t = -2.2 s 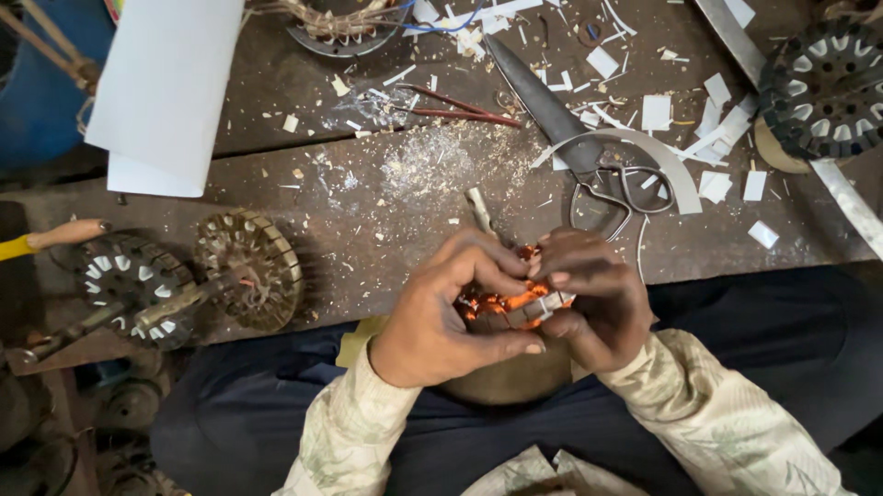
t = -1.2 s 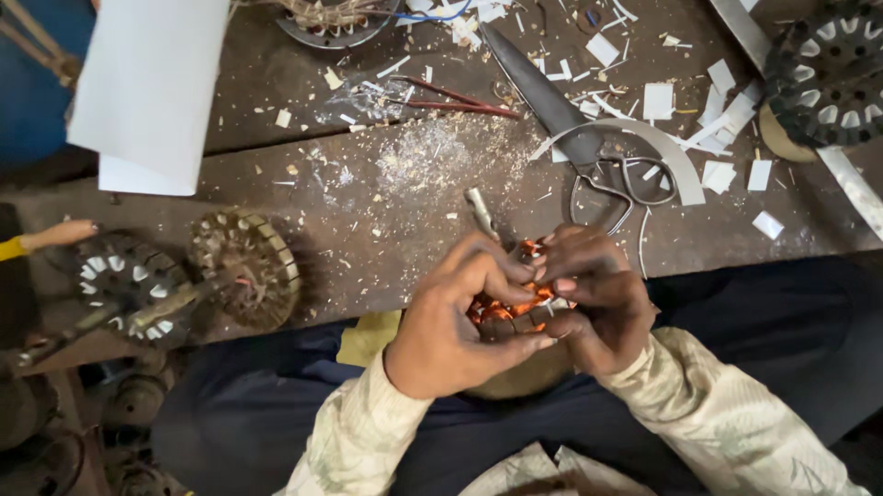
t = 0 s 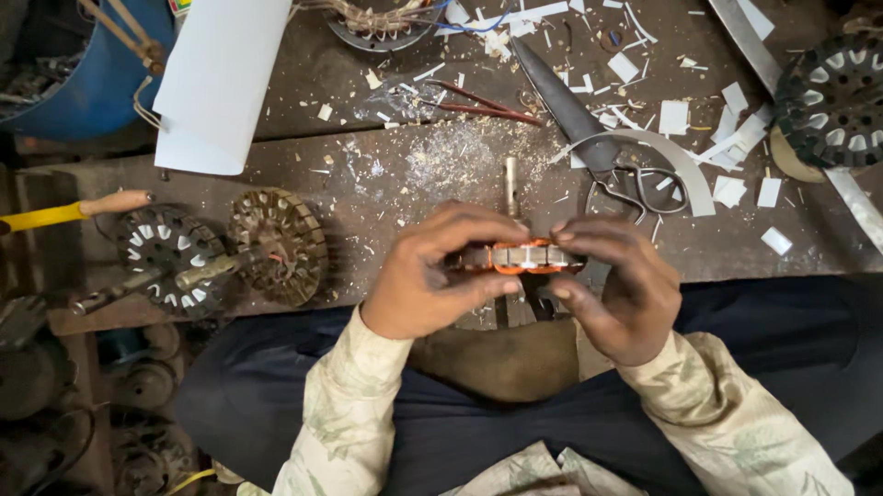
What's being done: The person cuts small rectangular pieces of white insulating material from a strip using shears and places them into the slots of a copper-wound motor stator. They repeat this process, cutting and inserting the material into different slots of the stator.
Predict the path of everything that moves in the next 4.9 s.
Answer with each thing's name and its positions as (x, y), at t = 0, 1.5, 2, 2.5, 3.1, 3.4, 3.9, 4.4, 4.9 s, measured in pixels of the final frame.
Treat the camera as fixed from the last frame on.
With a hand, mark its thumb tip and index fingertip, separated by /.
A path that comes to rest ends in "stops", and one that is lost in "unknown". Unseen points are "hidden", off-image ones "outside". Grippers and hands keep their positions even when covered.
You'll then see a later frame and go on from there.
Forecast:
copper-wound motor stator: (516, 258) (483, 258) (483, 257) (484, 245) (485, 232) (484, 237) (486, 234) (482, 229) (471, 241)
left hand: (509, 288)/(513, 232) (482, 278)/(498, 216) (483, 276)/(500, 217) (489, 261)/(479, 214) (483, 249)/(475, 234) (482, 250)/(476, 235) (476, 241)/(474, 239) (477, 246)/(474, 231) (466, 259)/(465, 247)
right hand: (551, 287)/(572, 240) (512, 269)/(520, 253) (517, 270)/(524, 255) (522, 258)/(523, 245) (509, 267)/(510, 249) (512, 270)/(510, 250) (508, 260)/(508, 246) (504, 262)/(504, 243) (496, 277)/(493, 258)

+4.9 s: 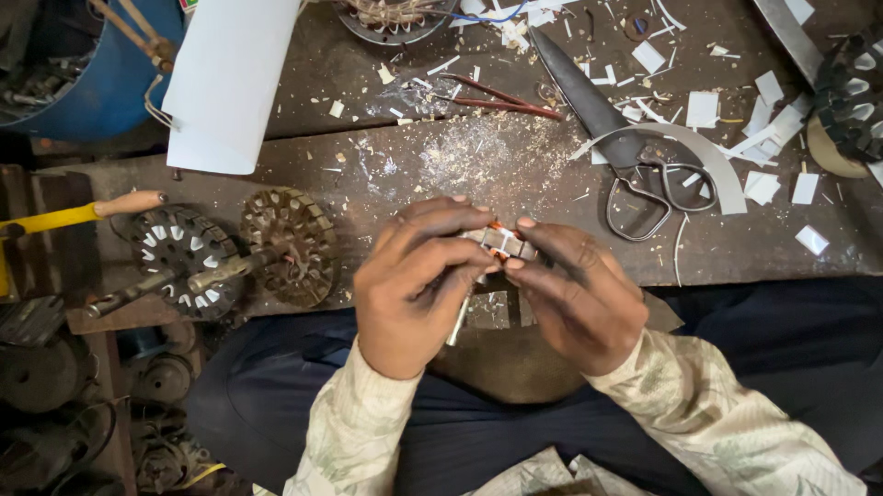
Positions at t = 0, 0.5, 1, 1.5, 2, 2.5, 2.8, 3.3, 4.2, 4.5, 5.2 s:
copper-wound motor stator: (491, 242) (498, 241) (489, 249) (494, 247) (492, 252) (490, 249) (488, 253) (503, 258) (501, 257) (495, 262) (500, 269)
large metal shears: (620, 145) (620, 145) (620, 145) (620, 145) (620, 145) (620, 145) (620, 145) (620, 145) (620, 145) (612, 141) (665, 134)
left hand: (486, 262)/(486, 250) (487, 259)/(493, 240) (470, 264)/(475, 255) (471, 268)/(488, 249) (471, 270)/(480, 259) (484, 267)/(487, 252) (477, 268)/(479, 253) (521, 298)/(502, 238) (543, 303)/(490, 219) (537, 301)/(494, 210) (536, 304)/(486, 228)
right hand: (516, 280)/(514, 261) (520, 279)/(516, 258) (519, 284)/(507, 267) (518, 285)/(511, 265) (523, 290)/(509, 271) (518, 286)/(511, 268) (515, 293)/(507, 271) (560, 253)/(552, 245) (571, 225)/(559, 195) (635, 166)/(649, 139) (643, 154)/(676, 78)

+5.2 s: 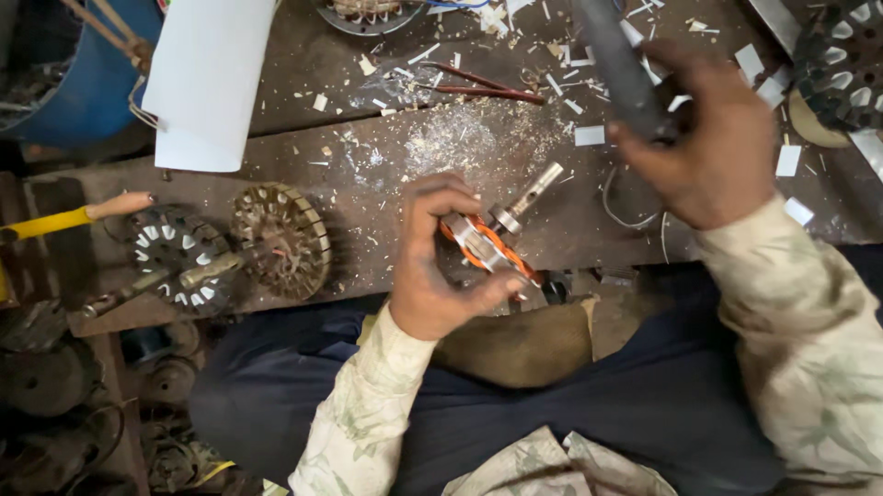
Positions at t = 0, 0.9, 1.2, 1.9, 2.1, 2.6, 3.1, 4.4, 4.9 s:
copper-wound motor stator: (486, 248) (486, 259) (480, 255) (492, 261) (491, 260) (491, 256) (491, 254) (489, 239) (498, 226)
large metal shears: (643, 110) (762, 179) (712, 353) (724, 365) (705, 367) (652, 394) (648, 397) (757, 160) (630, 85)
left hand: (522, 281)/(471, 209) (522, 287)/(474, 225) (514, 275)/(466, 223) (535, 287)/(485, 228) (534, 289)/(484, 226) (529, 288)/(481, 224) (529, 290)/(481, 221) (496, 275)/(483, 175) (473, 243)/(492, 187)
right hand: (622, 132)/(651, 54) (756, 210)/(754, 190) (695, 364)/(690, 325) (680, 360)/(678, 342) (668, 360)/(675, 341) (634, 413)/(622, 370) (614, 417)/(617, 379) (720, 148)/(768, 110) (608, 82)/(654, 50)

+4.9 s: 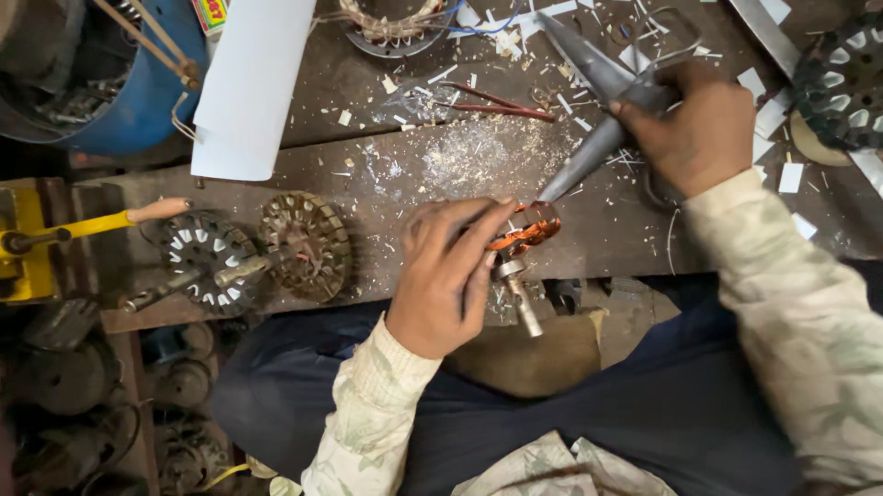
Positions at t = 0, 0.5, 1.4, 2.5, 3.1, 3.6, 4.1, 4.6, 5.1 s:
copper-wound motor stator: (508, 242) (501, 234) (496, 231) (472, 207) (460, 196) stops
large metal shears: (637, 107) (617, 115) (617, 115) (617, 115) (617, 115) (617, 115) (617, 115) (617, 115) (813, 59)
long white insulation strip: (635, 61) (635, 61) (635, 61) (635, 61) (670, 69) (632, 119) (574, 200) (334, 157) (333, 132)
left hand: (483, 258)/(502, 205) (513, 257)/(489, 234) (499, 244)/(481, 235) (457, 182)/(434, 159) (418, 159)/(414, 140) (528, 291)/(529, 253) (460, 228)/(459, 203) (322, 227)/(299, 211) (330, 216)/(325, 182)
right hand: (615, 105)/(660, 75) (540, 252)/(542, 213) (539, 259)/(521, 236) (679, 136)/(683, 114) (707, 122)/(730, 104) (727, 228)/(721, 209) (741, 228)/(721, 221) (634, 184)/(649, 133) (873, 84)/(849, 80)

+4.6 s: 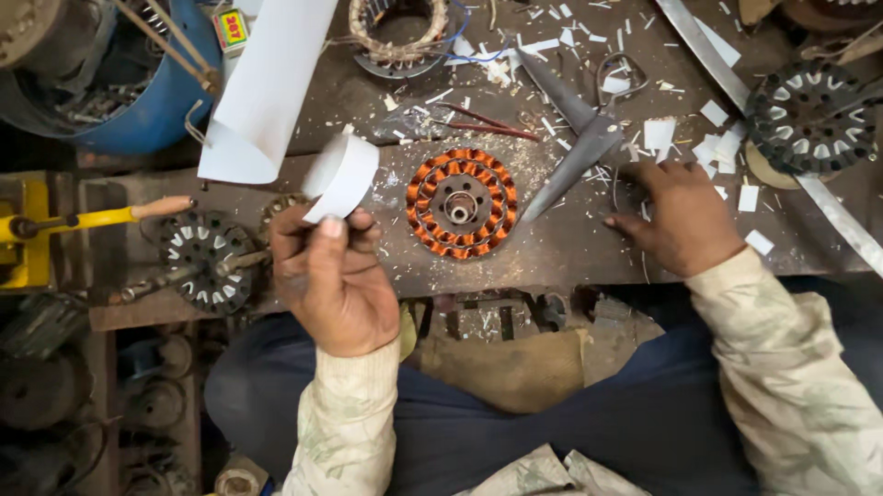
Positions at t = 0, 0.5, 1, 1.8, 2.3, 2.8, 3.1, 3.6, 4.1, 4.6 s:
large metal shears: (599, 135) (745, 108) (604, 229) (633, 316) (621, 323) (610, 305) (607, 301) (601, 292) (607, 284) (601, 293)
long white insulation strip: (348, 168) (342, 154) (455, 190) (594, 154) (676, 142) (628, 162) (643, 168) (640, 161) (624, 212) (624, 212)
left hand: (333, 227)/(313, 212) (342, 215)/(339, 187) (592, 234)/(585, 227) (556, 186)/(548, 156) (549, 187)/(544, 163) (571, 188)/(564, 162) (579, 195)/(572, 170) (568, 190)/(562, 167) (560, 188)/(568, 166) (559, 190)/(555, 175)
right hand: (611, 213)/(624, 169) (801, 133)/(784, 131) (720, 303)/(652, 280) (655, 386)/(592, 305) (636, 397)/(585, 306) (611, 384)/(581, 301) (581, 365)/(582, 299) (584, 349)/(580, 298) (598, 334)/(583, 286) (596, 363)/(578, 294)

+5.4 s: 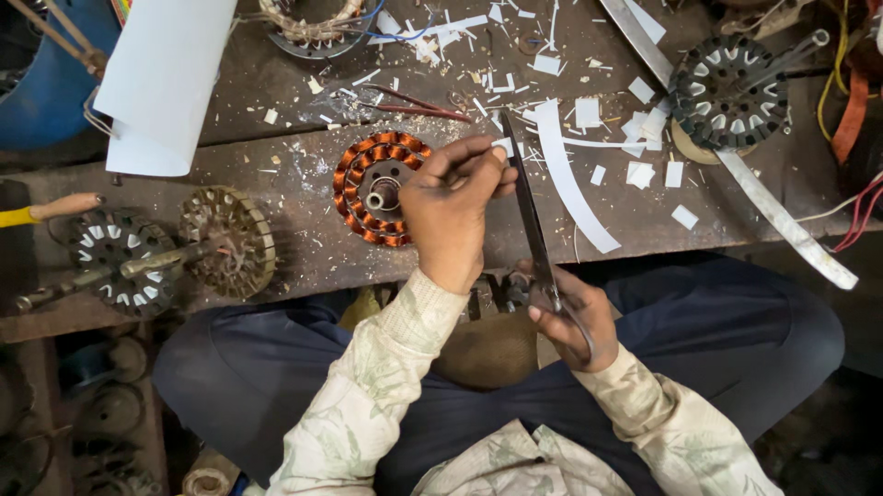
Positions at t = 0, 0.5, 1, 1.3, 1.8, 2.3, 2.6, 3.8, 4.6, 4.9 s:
large metal shears: (539, 256) (561, 116) (543, 131) (524, 128) stops
small white insulation piece: (502, 147) (290, 93) (334, 123) (500, 238) (509, 252) (495, 245) (498, 244) (498, 257) (509, 225) (498, 221)
left hand: (495, 152)/(491, 138) (287, 103)/(284, 76) (336, 137)/(325, 124) (486, 251)/(489, 229) (497, 257)/(508, 242) (480, 245)/(475, 240) (484, 245)/(480, 239) (481, 256)/(477, 249) (349, 151)/(322, 121) (399, 164)/(377, 138)
right hand: (531, 314)/(525, 267) (572, 162)/(592, 130) (561, 180)/(562, 146) (509, 244)/(511, 219) (511, 260)/(518, 245) (502, 249)/(511, 232) (506, 254)/(515, 240) (507, 264)/(512, 239) (521, 229)/(523, 217) (516, 228)/(513, 212)

